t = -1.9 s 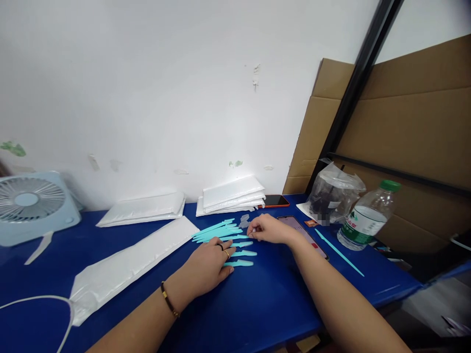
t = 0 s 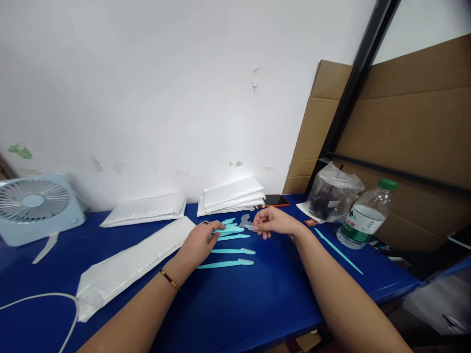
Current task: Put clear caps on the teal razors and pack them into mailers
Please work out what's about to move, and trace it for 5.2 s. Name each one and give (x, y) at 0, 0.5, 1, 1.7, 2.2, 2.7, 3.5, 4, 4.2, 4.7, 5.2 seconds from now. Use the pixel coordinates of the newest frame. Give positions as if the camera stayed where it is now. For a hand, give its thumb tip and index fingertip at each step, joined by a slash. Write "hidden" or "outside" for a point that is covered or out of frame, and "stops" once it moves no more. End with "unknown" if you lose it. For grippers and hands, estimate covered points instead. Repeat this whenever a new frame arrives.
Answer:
teal razor: (230, 231) (233, 237) (228, 266) stops
teal razor: hidden hidden hidden hidden hidden hidden (239, 241) (238, 235) (243, 237) (241, 257) hidden
left hand: (219, 232)/(225, 228) (226, 240)/(231, 237) (229, 246)/(232, 244) (228, 247)/(232, 245) (233, 252)/(239, 249) (228, 245)/(233, 240) (224, 242)/(222, 246) (223, 237)/(221, 242) (229, 240)/(226, 244) (224, 246)/(222, 246) (225, 243)/(222, 245)
right hand: (256, 230)/(256, 230) (251, 239)/(251, 239) (261, 232)/(260, 228) (260, 236)/(259, 234) (252, 245)/(251, 242) (251, 229)/(250, 227) (251, 228)/(251, 228) (251, 227)/(251, 227) (252, 227)/(252, 227) (252, 231)/(251, 229) (248, 242)/(247, 239)

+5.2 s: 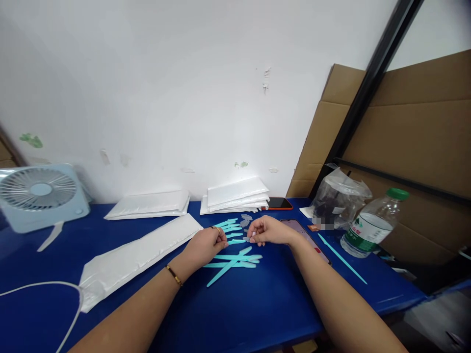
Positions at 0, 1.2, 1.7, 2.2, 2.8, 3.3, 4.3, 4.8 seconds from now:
left hand: (227, 243)/(224, 245) (233, 249)/(233, 239) (237, 253)/(241, 244) (234, 250)/(236, 243) (234, 249)/(234, 236) (236, 253)/(235, 240) stops
right hand: (251, 243)/(249, 240) (251, 235)/(249, 235) (251, 235)/(248, 233) (252, 231)/(252, 231) (248, 225)/(244, 223) (248, 228)/(247, 227) (251, 228)/(248, 228) (253, 230)/(248, 231)

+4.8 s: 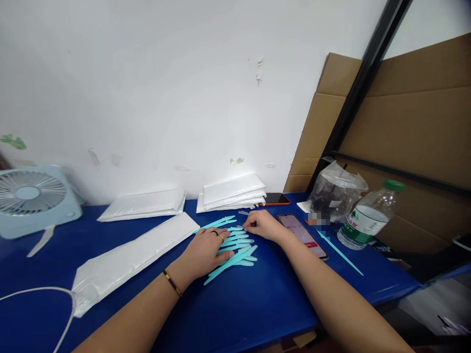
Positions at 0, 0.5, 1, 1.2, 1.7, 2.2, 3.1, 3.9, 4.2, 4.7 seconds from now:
clear razor cap: hidden hidden hidden hidden hidden hidden (266, 215) (252, 221) (247, 220) (239, 223)
left hand: (234, 253)/(234, 235) (235, 255)/(235, 235) (234, 250)/(231, 230) (236, 253)/(233, 233) (237, 257)/(236, 236) (233, 250)/(230, 229) (229, 242)/(225, 224) (233, 249)/(231, 230) (233, 249)/(230, 230) (236, 255)/(233, 231)
right hand: (250, 227)/(245, 228) (245, 230)/(242, 232) (247, 218)/(243, 213) (250, 220)/(247, 221) (246, 227)/(244, 226) (265, 218)/(261, 218) (271, 209)/(264, 207) (254, 220)/(251, 218) (251, 220)/(248, 221) (241, 224)/(237, 222)

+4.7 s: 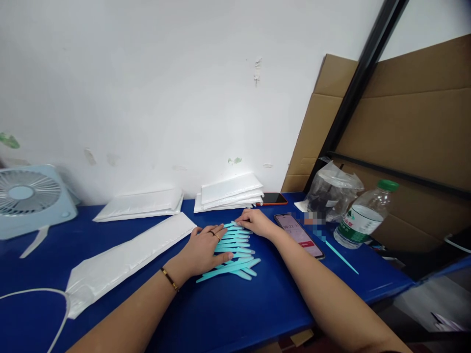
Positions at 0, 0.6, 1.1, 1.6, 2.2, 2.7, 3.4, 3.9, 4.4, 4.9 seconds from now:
white padded mailer: (130, 259) (130, 259) (130, 259) (130, 259) (130, 259) (130, 259) (130, 259) (130, 259) (130, 259) (211, 296)
bunch of teal razors: (232, 250) (232, 250) (232, 250) (232, 248) (205, 220) (205, 231) (209, 245) (225, 245) (233, 288) (267, 268)
left hand: (233, 254)/(231, 231) (232, 255)/(231, 231) (233, 261)/(230, 227) (233, 257)/(229, 241) (222, 224)/(220, 220) (226, 236)/(226, 233) (237, 250)/(229, 257) (218, 240)/(215, 236) (219, 247)/(227, 236) (182, 253)/(163, 235)
right hand: (239, 223)/(235, 222) (246, 224)/(243, 224) (239, 223)/(237, 221) (244, 264)/(232, 242) (206, 213)/(211, 192) (203, 220)/(215, 185) (206, 221)/(205, 223) (226, 232)/(226, 221) (224, 295)/(229, 289) (255, 273)/(259, 269)

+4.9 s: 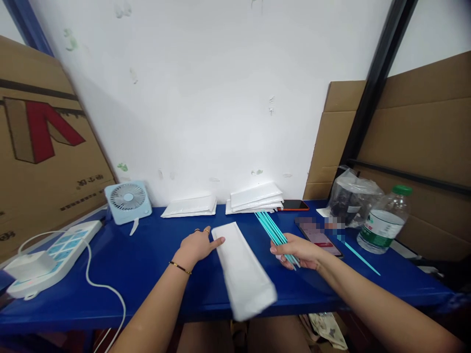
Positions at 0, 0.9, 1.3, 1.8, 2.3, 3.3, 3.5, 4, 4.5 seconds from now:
white padded mailer: (242, 270) (248, 251) (253, 246) (258, 245) (241, 228) (241, 255) (240, 258) (243, 259) (239, 249)
bunch of teal razors: (276, 237) (318, 227) (300, 239) (290, 241) (262, 208) hidden hidden hidden hidden
left hand: (222, 237)/(207, 226) (235, 250)/(234, 225) (241, 259)/(248, 231) (244, 255)/(256, 232) (245, 238)/(244, 216) (230, 262)/(250, 250) (232, 303)/(249, 273) (241, 292)/(249, 275) (248, 275)/(250, 276)
right hand: (273, 251)/(276, 251) (313, 243)/(319, 244) (315, 255)/(316, 251) (301, 243)/(287, 236) (277, 224)/(252, 202) (260, 284)/(253, 278) (254, 288)/(250, 274) (266, 282)/(262, 278) (265, 278)/(260, 274)

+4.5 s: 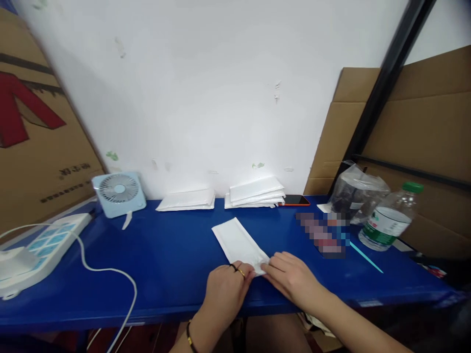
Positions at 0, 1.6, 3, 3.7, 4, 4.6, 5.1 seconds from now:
white padded mailer: (240, 246) (192, 191) stops
white padded mailer: (256, 188) (255, 189) (225, 192) (208, 198) (217, 191) (186, 233) (185, 235)
bunch of teal razors: hidden hidden (259, 237) (261, 231) (259, 234) (259, 234) (272, 244)
left hand: (250, 274)/(251, 274) (238, 263)/(237, 256) (250, 197)/(243, 190) (223, 199)/(217, 192) (234, 197)/(224, 187) (219, 225)/(206, 201) (272, 259)/(273, 235)
right hand: (268, 277)/(262, 272) (274, 180)/(280, 181) (261, 221)/(253, 220) (269, 207)/(272, 219) (264, 212)/(266, 220) (269, 208)/(265, 209) (279, 203)/(273, 198)

